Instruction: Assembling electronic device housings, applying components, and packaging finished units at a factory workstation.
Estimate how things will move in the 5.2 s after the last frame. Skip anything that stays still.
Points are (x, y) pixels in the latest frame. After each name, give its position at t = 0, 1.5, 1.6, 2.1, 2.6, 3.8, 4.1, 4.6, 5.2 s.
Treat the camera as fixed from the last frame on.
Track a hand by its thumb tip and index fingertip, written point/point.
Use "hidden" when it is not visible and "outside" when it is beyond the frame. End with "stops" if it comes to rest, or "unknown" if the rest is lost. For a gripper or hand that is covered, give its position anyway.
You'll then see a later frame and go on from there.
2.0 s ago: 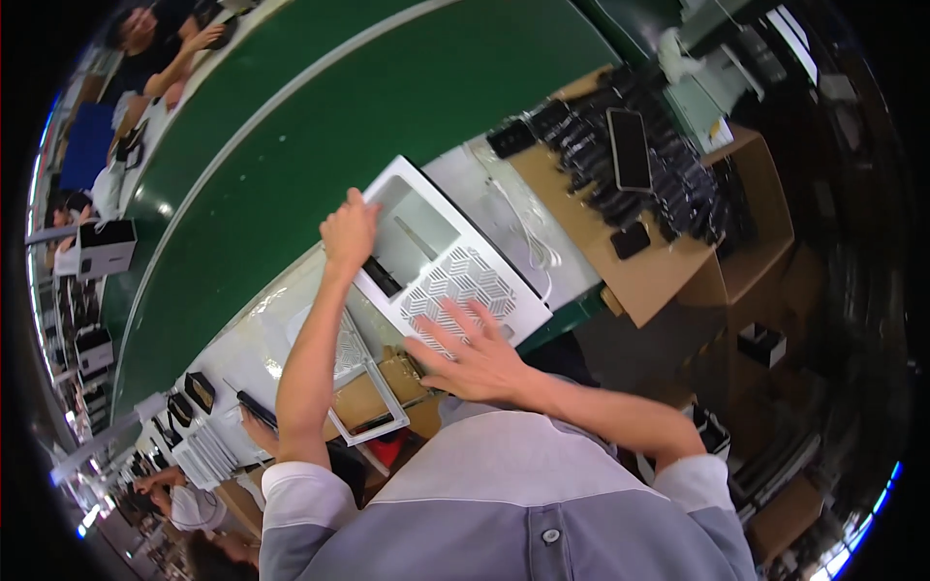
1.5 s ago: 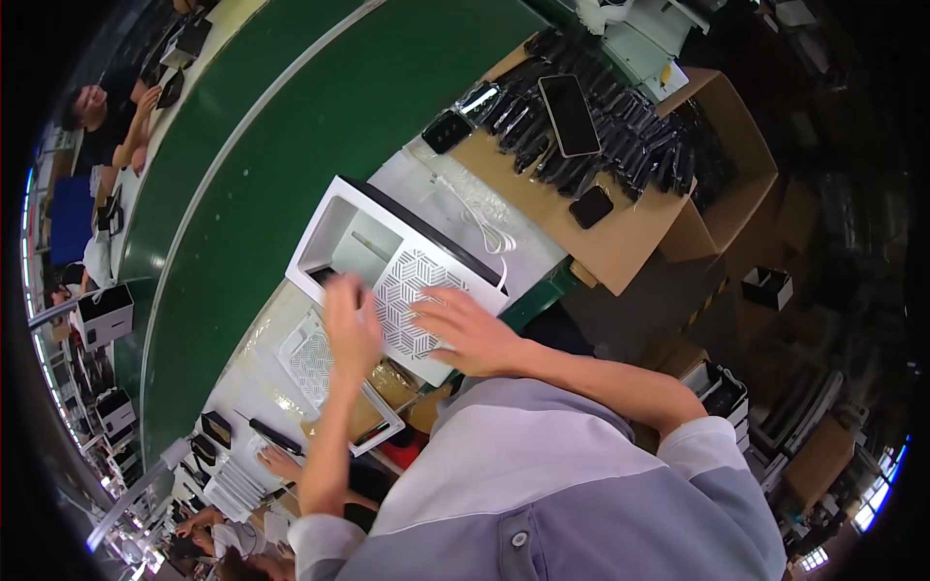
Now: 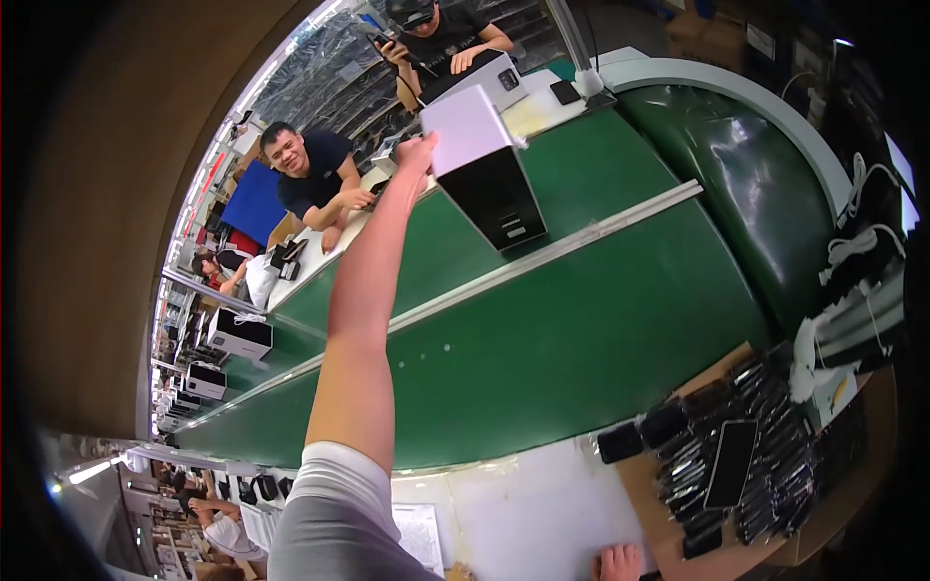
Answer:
assembled white and black appliance: (484, 167) (427, 323) stops
left hand: (436, 131)/(437, 144) (563, 528)/(564, 522) (560, 526)/(563, 522) (531, 514)/(531, 499) (604, 518)/(604, 510) outside (534, 570)/(540, 572) (550, 566)/(554, 566) (582, 539)/(585, 539)

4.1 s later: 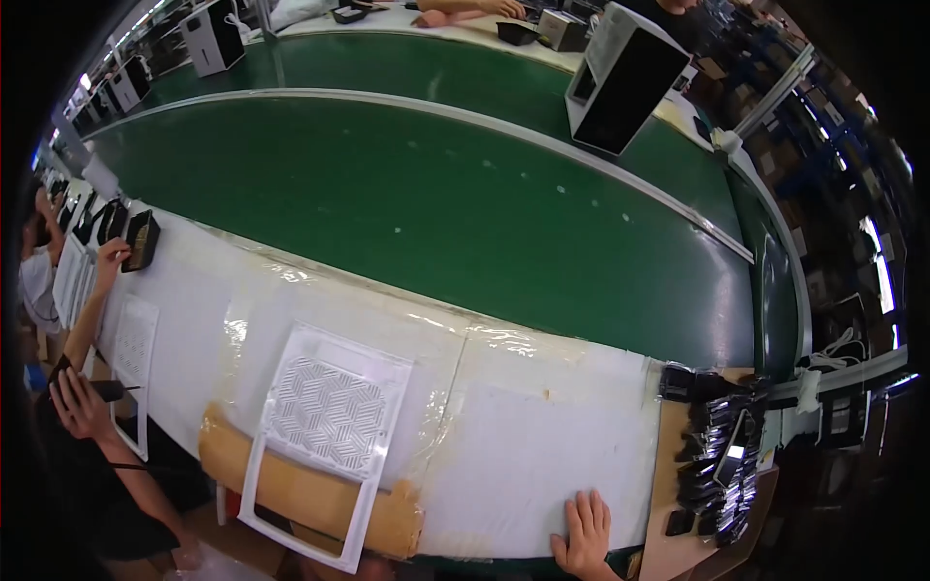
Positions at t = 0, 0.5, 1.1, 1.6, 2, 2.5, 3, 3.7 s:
black appliance housing with cord: (836, 414) (836, 414) (836, 414) (836, 414) (836, 414) (836, 414) (836, 414) (809, 391)
left hand: (414, 532)/(417, 536) (428, 530)/(428, 531) (459, 505)/(458, 505) (358, 518)/(359, 512) (373, 533)/(372, 526) (387, 504)/(386, 497) (424, 533)/(427, 520) (550, 450)/(572, 426)
right hand: (557, 534)/(575, 503) (539, 540)/(554, 508) (536, 527)/(551, 499) outside/(530, 580) (526, 531)/(523, 531) (545, 524)/(543, 525) (605, 569)/(595, 580) (831, 423)/(835, 433)

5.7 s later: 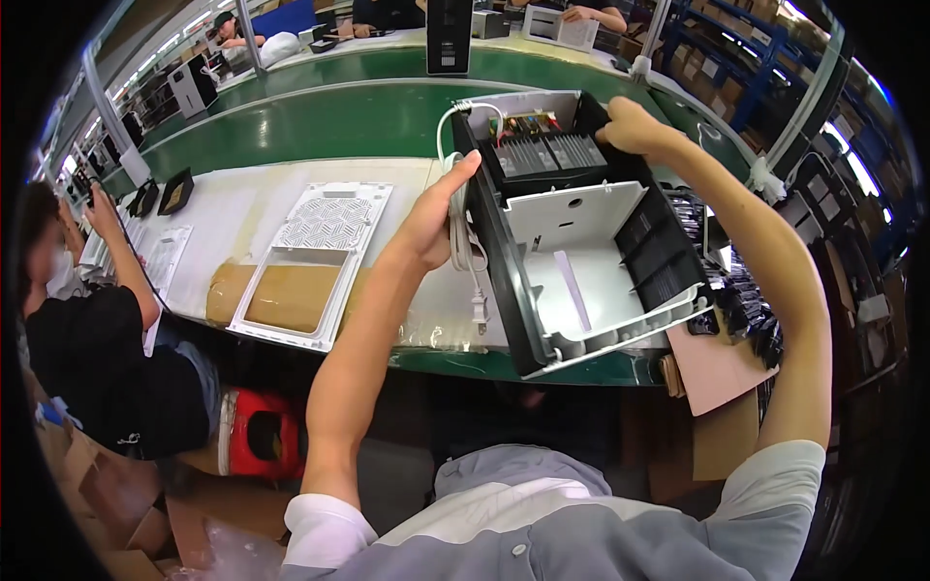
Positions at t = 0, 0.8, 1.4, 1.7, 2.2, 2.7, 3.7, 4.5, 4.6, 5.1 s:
black appliance housing with cord: (574, 232) (562, 244) (562, 244) (562, 244) (562, 244) (562, 244) (562, 244) (562, 244) (562, 244) (567, 251)
white patterned cover panel: (312, 261) (315, 248) (351, 95) (625, 119) (615, 211) (597, 231) (561, 225) (579, 225) (580, 219) (596, 229)
left hand: (473, 153)/(495, 169) (351, 270)/(327, 249) (280, 75)/(270, 109) (491, 53)/(491, 77) (540, 194)/(533, 155) (523, 228)/(498, 176) (523, 123)/(499, 110) (596, 125)/(569, 97) (576, 133)/(560, 111) (571, 137)/(551, 126)
right hand: (598, 134)/(607, 118) (602, 147)/(605, 135) (588, 106)/(571, 87) (657, 93)/(639, 55) (615, 158)/(613, 150) (595, 183)/(591, 172) (585, 331)/(588, 224) (561, 364)/(553, 266) (555, 370)/(547, 274) (560, 339)/(577, 275)

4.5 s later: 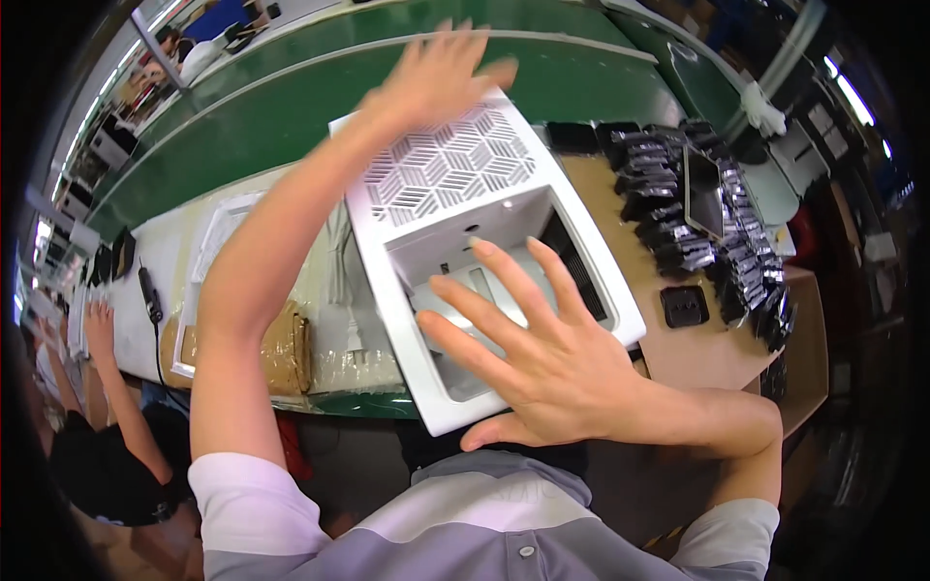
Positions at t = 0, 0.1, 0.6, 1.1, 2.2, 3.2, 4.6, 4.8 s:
black appliance housing with cord: (487, 276) (487, 276) (493, 253) (464, 256) (424, 77) (472, 83) outside outside
white patterned cover panel: (477, 247) (477, 237) (510, 239) (468, 238) (300, 45) hidden hidden hidden
left hand: (515, 71)/(479, 40) (489, 87)/(470, 62) (486, 93)/(464, 82) (370, 207)/(369, 190) (297, 35)/(341, 18) outside outside outside
right hand: (465, 443)/(438, 321) (459, 450)/(431, 335) (449, 429)/(472, 332) (523, 150)/(490, 161) (429, 133)/(582, 36) (470, 148)/(531, 91) (506, 181)/(509, 161) (543, 76)/(516, 123)

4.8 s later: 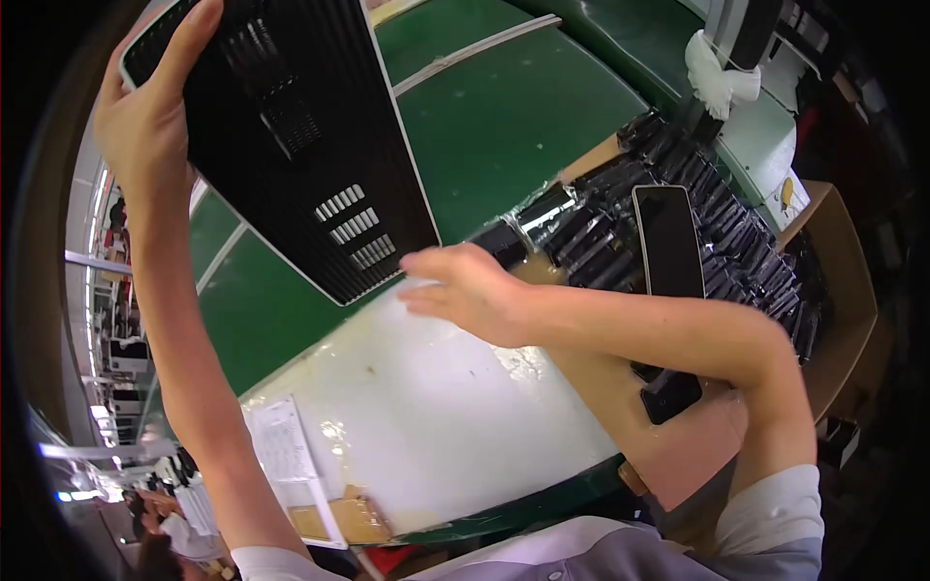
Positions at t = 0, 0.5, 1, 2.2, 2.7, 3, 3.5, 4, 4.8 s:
black appliance housing with cord: (291, 145) outside outside outside stops
black appliance housing with cord: (780, 38) (780, 38) (780, 38) (780, 38) (780, 38) (788, 30) (830, 79) hidden hidden
left hand: (202, 14)/(184, 8) outside outside (420, 133)/(407, 92) (342, 344)/(338, 314) (358, 504)/(349, 484) (422, 462)/(407, 436) (905, 325)/(849, 183) (76, 389)/(190, 369)
right hand: (403, 258)/(424, 273) (432, 58)/(409, 63) (443, 2)/(436, 7) (732, 319)/(725, 306) (835, 83)/(841, 94) (813, 68)/(820, 72) unknown

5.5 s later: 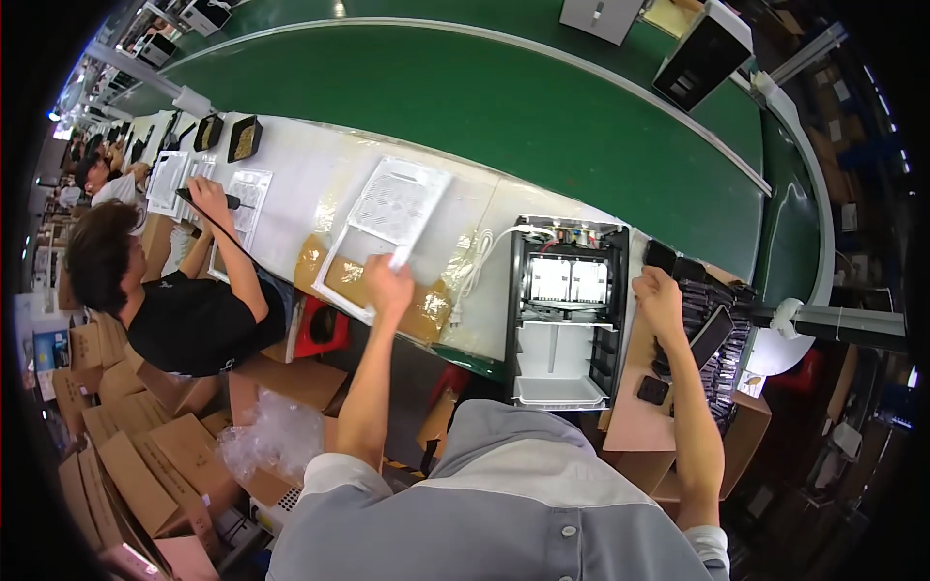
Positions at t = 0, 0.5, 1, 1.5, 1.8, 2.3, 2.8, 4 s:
black appliance housing with cord: (567, 312) (567, 312) (567, 312) (567, 312) (567, 312) (584, 328) (565, 325) (577, 321)
white patterned cover panel: (381, 235) (524, 254) (581, 321) (565, 313) (568, 310) (540, 304) (531, 302) (550, 312)
left hand: (404, 265)/(394, 258) (468, 308)/(474, 294) (540, 342)/(522, 343) (524, 332)/(500, 338) (576, 247)/(569, 224) (570, 221)/(564, 209) (585, 209)/(580, 192) (504, 199)/(484, 175)
right hand: (639, 282)/(646, 270) (675, 200)/(676, 173) (634, 302)/(649, 263) (601, 302)/(625, 260) (584, 303)/(623, 267) (550, 370)/(581, 336) (521, 376)/(545, 359) (608, 342)/(614, 333)

